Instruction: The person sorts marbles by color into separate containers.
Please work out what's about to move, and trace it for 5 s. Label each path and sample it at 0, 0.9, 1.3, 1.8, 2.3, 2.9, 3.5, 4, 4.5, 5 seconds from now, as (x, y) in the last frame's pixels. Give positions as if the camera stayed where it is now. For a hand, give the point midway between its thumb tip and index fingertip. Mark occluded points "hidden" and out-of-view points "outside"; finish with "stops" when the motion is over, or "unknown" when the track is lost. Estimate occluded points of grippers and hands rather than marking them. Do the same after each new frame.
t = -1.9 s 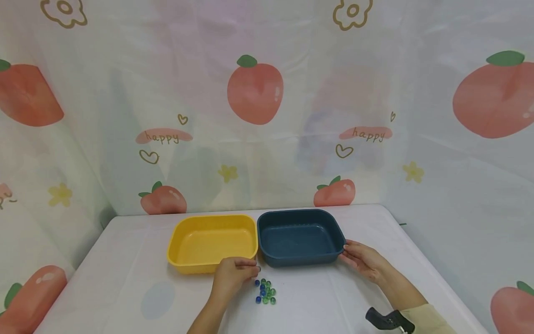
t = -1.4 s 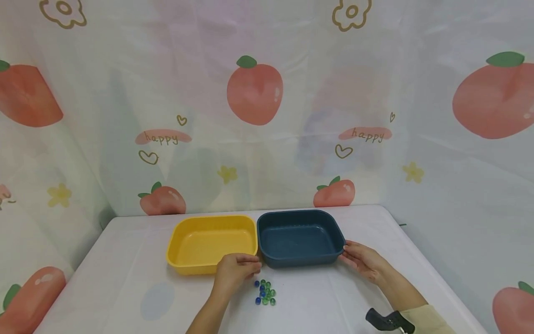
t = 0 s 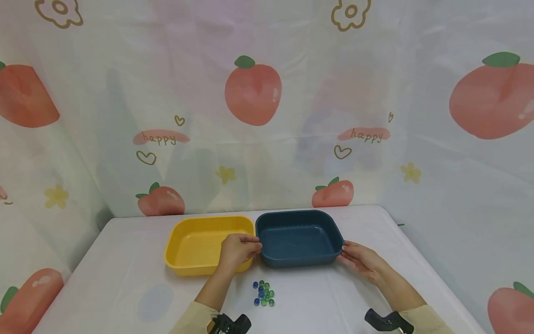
left hand: (269, 242) (270, 242) (269, 245) (266, 256) (264, 271) (263, 278) (265, 279) stops

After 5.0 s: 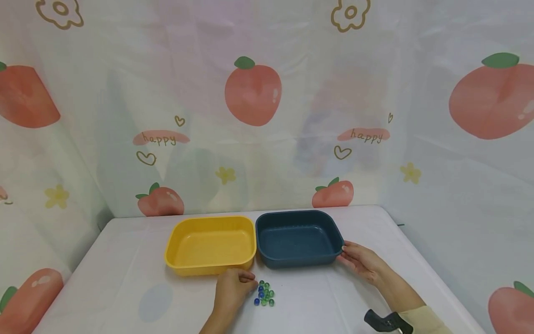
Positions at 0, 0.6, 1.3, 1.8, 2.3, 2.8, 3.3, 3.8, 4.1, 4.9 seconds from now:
left hand: (266, 282) (265, 279) (269, 277) (271, 270) (270, 263) (271, 255) (271, 250) (272, 248) (272, 246) (272, 243)

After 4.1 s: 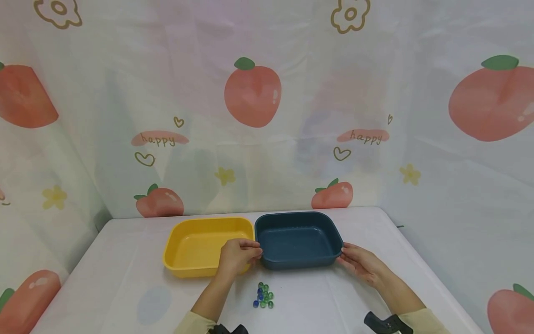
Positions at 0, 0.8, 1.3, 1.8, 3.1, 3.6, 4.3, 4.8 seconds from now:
left hand: (271, 248) (271, 244) (271, 247) (270, 256) (264, 292) (266, 295) stops

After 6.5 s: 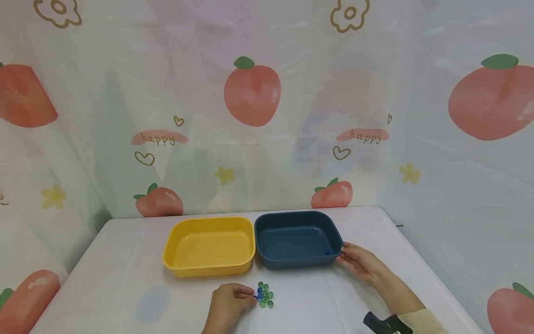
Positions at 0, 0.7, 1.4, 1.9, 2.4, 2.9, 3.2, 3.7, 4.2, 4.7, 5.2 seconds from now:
dark blue marble: (255, 298) (255, 295) (256, 289) (256, 282) (256, 275) (257, 265) (257, 261) hidden hidden hidden hidden
left hand: (265, 297) (263, 293) (264, 287) (265, 280) (265, 271) (266, 263) (267, 259) (267, 256) (270, 251) (272, 248) (273, 245)

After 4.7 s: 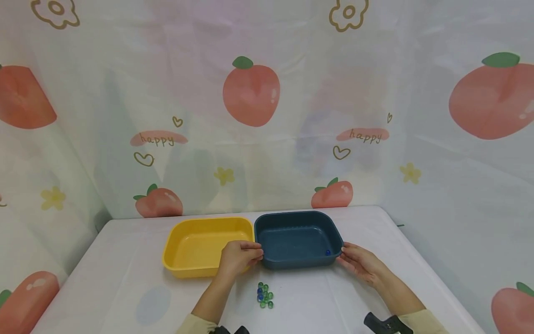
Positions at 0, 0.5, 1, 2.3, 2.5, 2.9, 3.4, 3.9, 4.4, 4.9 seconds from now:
dark blue marble: hidden hidden (266, 244) (298, 237) stops
left hand: (271, 248) (272, 246) (273, 246) (264, 277) (262, 280) (264, 287) (270, 288) (271, 288) (270, 287) (269, 283)

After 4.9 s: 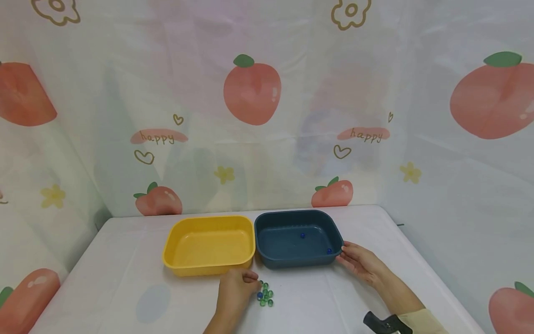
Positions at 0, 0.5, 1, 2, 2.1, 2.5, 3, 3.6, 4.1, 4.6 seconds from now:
left hand: (270, 282) (271, 274) (273, 262) (278, 245) (278, 245) (279, 246) (279, 249) (268, 276) (267, 289) (271, 294)

